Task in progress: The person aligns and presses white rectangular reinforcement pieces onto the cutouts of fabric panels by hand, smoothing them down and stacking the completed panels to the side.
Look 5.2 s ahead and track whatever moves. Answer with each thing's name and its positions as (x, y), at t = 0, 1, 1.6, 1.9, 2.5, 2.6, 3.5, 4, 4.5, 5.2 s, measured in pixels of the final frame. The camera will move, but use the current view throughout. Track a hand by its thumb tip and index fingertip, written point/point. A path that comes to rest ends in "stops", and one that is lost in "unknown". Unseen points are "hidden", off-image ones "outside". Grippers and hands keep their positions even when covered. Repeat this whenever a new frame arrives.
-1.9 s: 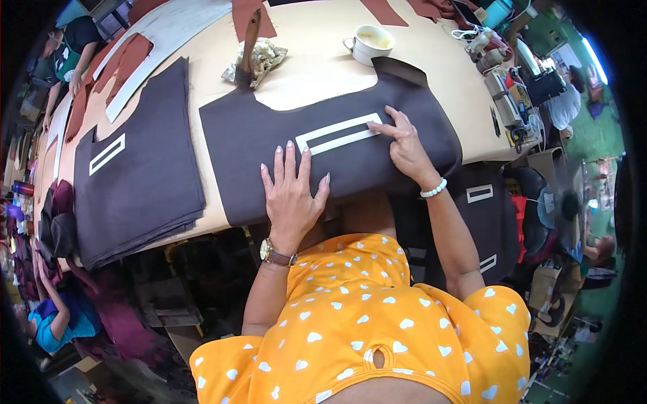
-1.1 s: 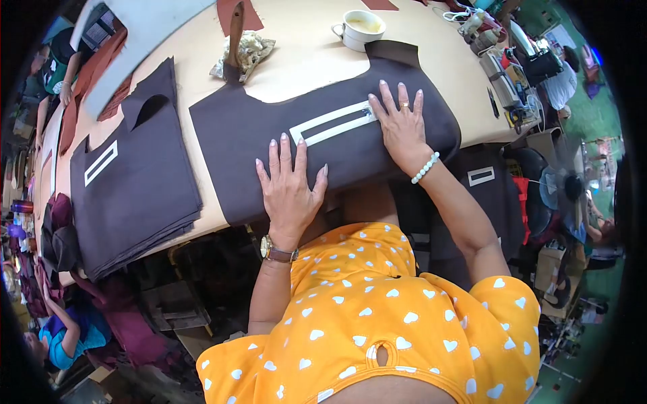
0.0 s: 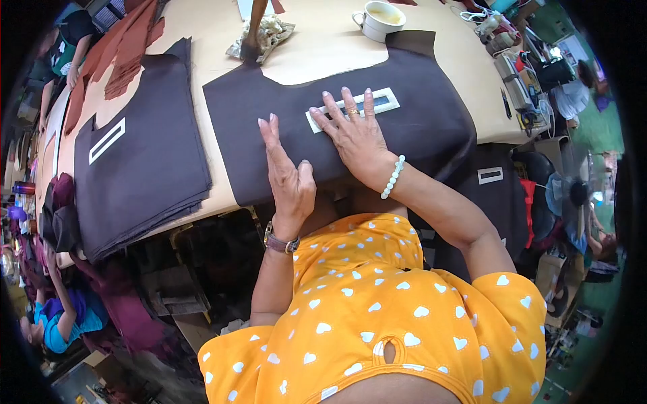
dark brown fabric panel with white rectangle: (339, 129) (358, 120) (396, 151) (466, 235) (495, 244) (495, 239) (493, 223) stops
left hand: (300, 165)/(262, 118) (228, 124)/(217, 121) (235, 138)/(227, 108) (398, 211)/(412, 178) (447, 235)/(464, 211) (444, 231)/(460, 205) (447, 207)/(453, 179) (202, 134)/(195, 124) (194, 124)/(188, 129) (163, 121)/(169, 121)
right hand: (335, 135)/(314, 109) (430, 71)/(452, 57) (482, 110)/(503, 98) (516, 227)/(524, 219) (533, 225)/(542, 219) (531, 213)/(540, 206) (525, 159)/(539, 158) (416, 106)/(445, 80) (417, 107)/(438, 82) (416, 108)/(434, 81)

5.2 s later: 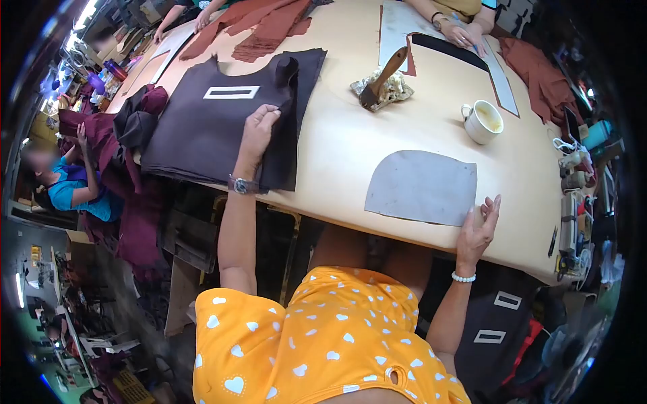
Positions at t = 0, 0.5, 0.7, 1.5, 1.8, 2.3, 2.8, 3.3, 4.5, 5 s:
dark brown fabric panel with white rectangle: (224, 118) (252, 132) (256, 137) (275, 141) (274, 141) (272, 141) (288, 141) (388, 185) (421, 202) (422, 195)
left hand: (276, 112)/(280, 114) (331, 152)/(328, 150) (339, 169)/(340, 161) (205, 108)/(198, 107) (202, 108)/(195, 105) (203, 107)/(200, 104) (186, 93)/(187, 103) (181, 90)/(174, 96) (335, 136)/(333, 129) (341, 133)/(334, 126)
right hand: (474, 212)/(499, 195) (351, 159)/(379, 125) (342, 139)/(383, 110) (361, 144)/(395, 114) (362, 143)/(393, 113) (361, 145)/(393, 114) (388, 132)/(420, 111) (490, 198)/(520, 176) (515, 207)/(537, 192) (496, 153)/(514, 136)

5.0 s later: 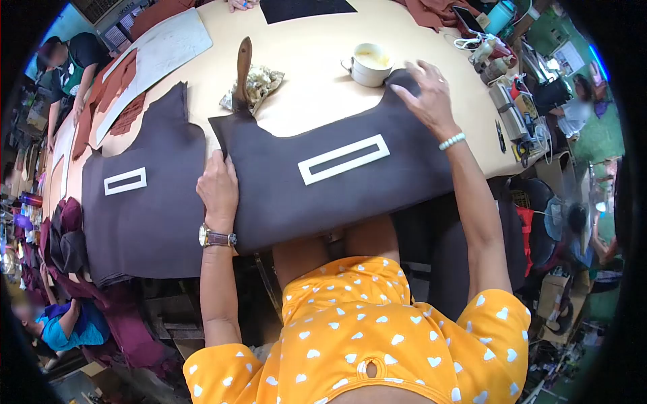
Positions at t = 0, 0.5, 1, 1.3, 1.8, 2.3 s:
right hand: (397, 88)/(409, 62) (368, 60)/(378, 51) (403, 123)/(380, 112) (400, 167)/(375, 146) (388, 170)/(387, 146) (391, 163)/(374, 136)

